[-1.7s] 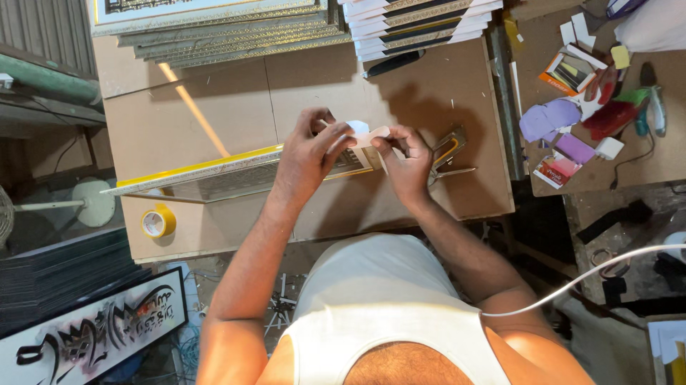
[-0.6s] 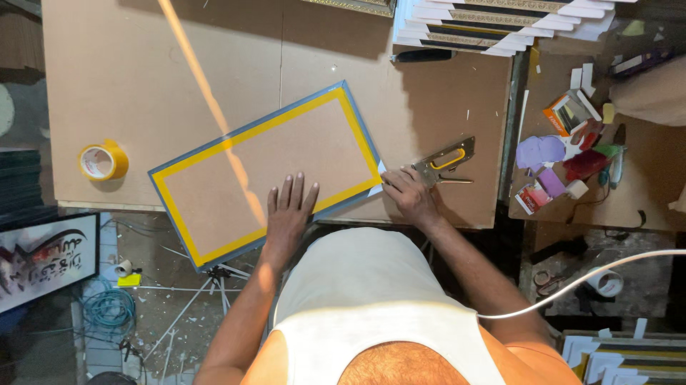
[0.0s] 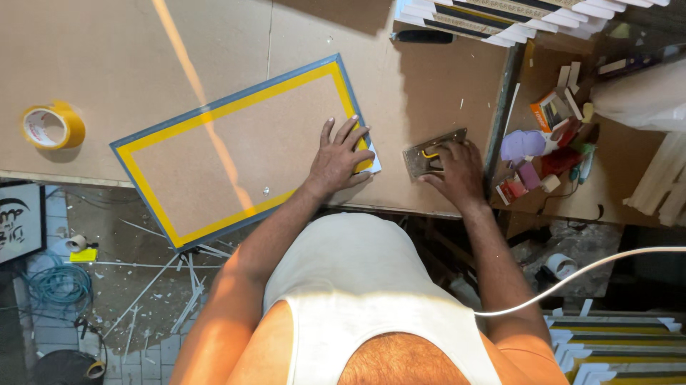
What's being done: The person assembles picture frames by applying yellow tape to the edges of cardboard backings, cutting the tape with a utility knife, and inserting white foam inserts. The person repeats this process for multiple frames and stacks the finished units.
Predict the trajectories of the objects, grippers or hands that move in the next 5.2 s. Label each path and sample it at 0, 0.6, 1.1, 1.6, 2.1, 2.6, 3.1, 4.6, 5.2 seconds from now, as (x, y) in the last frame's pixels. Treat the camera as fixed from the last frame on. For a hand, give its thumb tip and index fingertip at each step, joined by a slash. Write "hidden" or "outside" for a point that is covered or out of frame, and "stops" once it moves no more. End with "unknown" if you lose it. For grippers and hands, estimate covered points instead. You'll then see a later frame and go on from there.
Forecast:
picture frame with yellow-taped backing: (247, 152) (240, 152) (243, 154) (230, 165) (372, 228) (367, 182) (439, 236) (348, 265) (265, 161)
metal staple gun with yellow trim: (433, 155) (386, 177) (394, 179) (438, 167) stops
white corner protector: (373, 160) (372, 159) (373, 163) (371, 147) (451, 161) (454, 156) hidden (364, 146) hidden
white corner protector: hidden hidden hidden hidden hidden hidden (543, 100) (437, 294) (379, 183)
left hand: (368, 179)/(369, 161) (366, 177)/(370, 159) (358, 176)/(354, 143) (127, 227)/(88, 217) (354, 296)/(338, 298) (337, 226)/(311, 221) (471, 189)/(471, 186) (354, 360)/(359, 322) (373, 209)/(368, 172)
right hand: (419, 179)/(433, 148) (386, 185)/(398, 184) (382, 183)/(404, 178) (361, 177)/(353, 160) (427, 141)/(440, 118) (515, 146)/(517, 143) (580, 120)/(585, 108) (437, 296)/(453, 286) (393, 189)/(385, 183)

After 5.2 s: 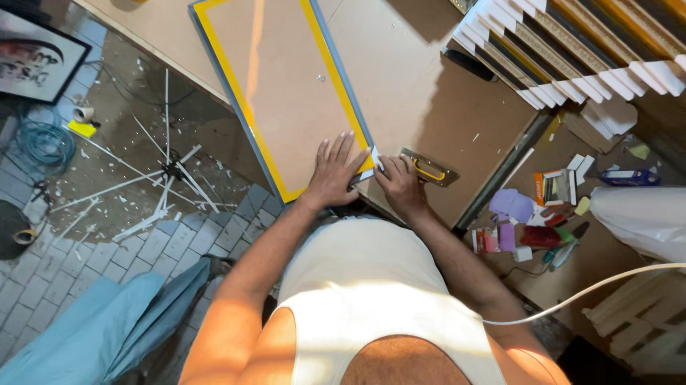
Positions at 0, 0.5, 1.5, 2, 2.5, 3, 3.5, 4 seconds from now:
picture frame with yellow-taped backing: (284, 91) (290, 103) (291, 101) (260, 80) (290, 82) (275, 77) (291, 71) (278, 81)
metal staple gun with yellow trim: (430, 170) (405, 178) (431, 168) (430, 171) (453, 174) stops
white corner protector: hidden hidden hidden hidden hidden (526, 202) (432, 131) (415, 122)
left hand: (354, 190)/(367, 152) (372, 177)/(371, 161) (270, 120)/(222, 108) (298, 101)/(283, 94) (311, 83)/(299, 78) (404, 150)/(406, 132) (409, 143)/(419, 107) (407, 123)/(410, 109)
right hand: (381, 175)/(377, 167) (404, 193)/(416, 182) (379, 186)/(393, 167) (422, 160)/(439, 146) (494, 199)/(512, 202) (521, 205)/(521, 206) (440, 152)/(448, 151) (415, 136)/(426, 135)

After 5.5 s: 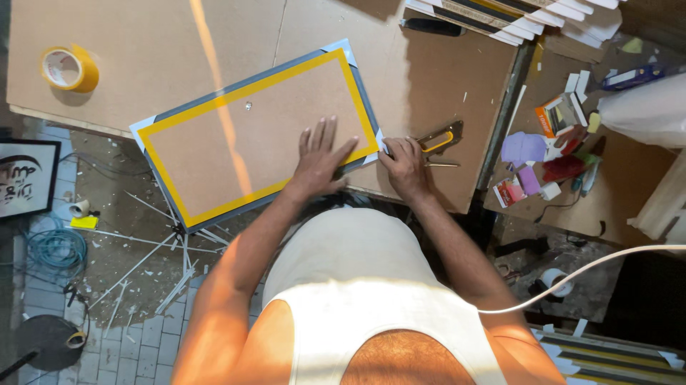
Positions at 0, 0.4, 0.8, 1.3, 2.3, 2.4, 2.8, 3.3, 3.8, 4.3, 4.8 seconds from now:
picture frame with yellow-taped backing: (257, 137) (254, 135) (249, 136) (247, 140) (223, 168) (273, 184) (336, 152) (261, 137) (255, 165) (253, 175) (322, 247)
metal staple gun with yellow trim: (439, 142) (433, 152) (398, 165) (392, 164) (445, 153) stops
white corner protector: (139, 128) (138, 128) (138, 126) (137, 128) outside outside outside (31, 211) outside (27, 252) outside
white corner protector: (377, 150) (381, 148) (380, 147) (380, 147) (390, 128) (393, 123) (436, 126) hidden hidden hidden (393, 121)
white corner protector: hidden hidden hidden hidden hidden hidden hidden (537, 87) (415, 67) (428, 133) (410, 325)
left hand: (343, 184)/(355, 139) (377, 162)/(377, 145) (378, 162)/(378, 145) (377, 163)/(378, 143) (243, 296)/(246, 268) (234, 275)/(273, 256) (305, 173)/(279, 158) (387, 141)/(369, 113) (417, 97)/(430, 10) (395, 162)/(408, 127) (284, 349)/(297, 283)
right hand: (385, 159)/(381, 154) (415, 177)/(427, 147) (398, 171)/(409, 171) (382, 169)/(400, 169) (353, 141)/(348, 114) (377, 130)/(377, 105) (509, 144)/(527, 142) (558, 101)/(561, 100) (419, 82)/(448, 60) (423, 135)/(451, 107) (416, 344)/(425, 305)

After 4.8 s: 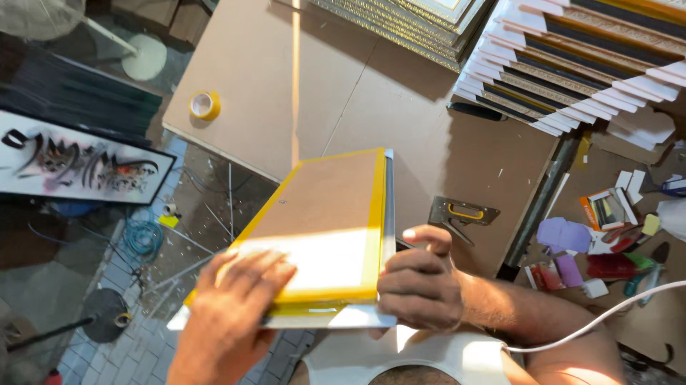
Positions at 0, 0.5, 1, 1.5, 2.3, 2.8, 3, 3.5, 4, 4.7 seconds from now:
picture frame with yellow-taped backing: (316, 235) (325, 166) (325, 168) (326, 170) (328, 165) (298, 90) (351, 30) outside outside outside
metal staple gun with yellow trim: (463, 214) (463, 214) (453, 215) (425, 224) (481, 215) stops
white corner protector: (179, 319) (330, 266) (334, 261) (337, 263) (346, 265) (366, 273) (380, 247) outside outside outside
white corner protector: hidden (252, 123) hidden hidden (250, 122) (148, 38) hidden hidden hidden hidden
white corner protector: (388, 154) (320, 79) hidden hidden (325, 80) hidden hidden hidden hidden hidden
white corner protector: (367, 314) (407, 219) (414, 217) (413, 216) (419, 214) (502, 170) (601, 139) outside outside outside
left hand: (268, 316)/(291, 257) (373, 235)/(384, 210) (415, 227)/(413, 210) (415, 225)/(412, 212) (329, 217)/(326, 210) (333, 212)/(337, 187) (327, 187)/(318, 135) (291, 178)/(286, 170) (290, 104)/(288, 92) outside
right hand: (368, 334)/(382, 300) (421, 228)/(414, 222) (443, 233)/(453, 215) (424, 234)/(439, 232) (439, 227)/(452, 230) (448, 208)/(430, 187) (478, 193)/(480, 145) outside outside (558, 155)/(527, 182)

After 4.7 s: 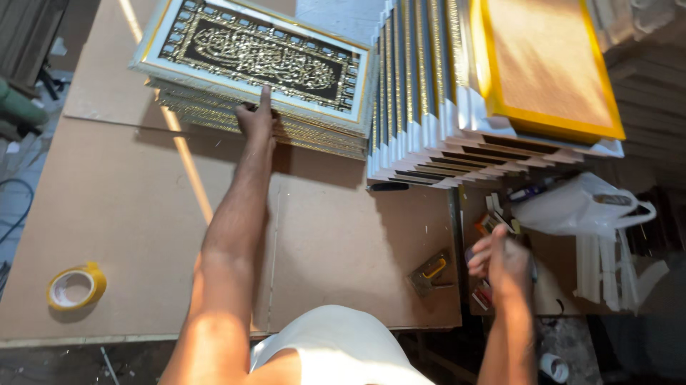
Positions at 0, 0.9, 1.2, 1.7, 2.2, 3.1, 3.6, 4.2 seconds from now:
picture frame with gold calligraphy: (260, 56) (227, 179) (266, 146) (289, 228) (271, 271) (277, 301) stops
yellow tape roll: (76, 288) (76, 288) (76, 288) (72, 286) (156, 357) (347, 348) (350, 364) (350, 358)
left hand: (267, 81)/(253, 96) (222, 239)/(204, 225) (218, 234)/(202, 219) (99, 264)/(85, 262) (161, 346)/(144, 344) (359, 348)/(342, 344) (363, 352)/(348, 347) (350, 339)/(350, 342)
right hand: (502, 231)/(479, 249) (354, 207)/(373, 177) (333, 203)/(339, 196) (326, 256)/(319, 241) (321, 326)/(313, 312) (358, 336)/(345, 319) (367, 259)/(369, 257) (360, 244)/(361, 241)

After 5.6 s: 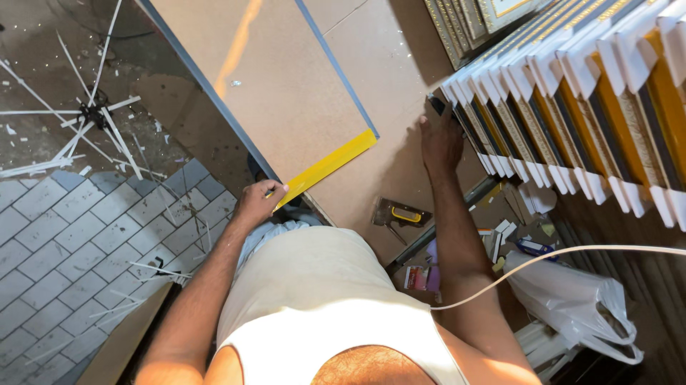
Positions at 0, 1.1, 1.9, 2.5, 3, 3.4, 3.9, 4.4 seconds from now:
picture frame with gold calligraphy: (257, 70) (257, 70) (257, 70) (257, 70) (268, 91) (269, 89) (265, 83) (256, 62)
yellow tape roll: (272, 197) (264, 189) (269, 188) (260, 193) (242, 164) (259, 148) (261, 157) (272, 167)
black utility knife: (437, 107) (387, 153) (289, 183) (373, 139) (410, 144) stops
left hand: (286, 189)/(283, 193) (284, 175)/(279, 173) (279, 177)/(278, 174) (267, 184)/(265, 181) (280, 175)/(255, 160) (297, 179)/(281, 153) (280, 186)/(283, 164) (292, 192)/(294, 169)
right hand: (419, 122)/(450, 103) (391, 128)/(411, 135) (290, 188)/(294, 183) (365, 137)/(367, 133) (320, 155)/(306, 149) (333, 152)/(312, 144) (313, 174)/(303, 158) (404, 120)/(407, 105)

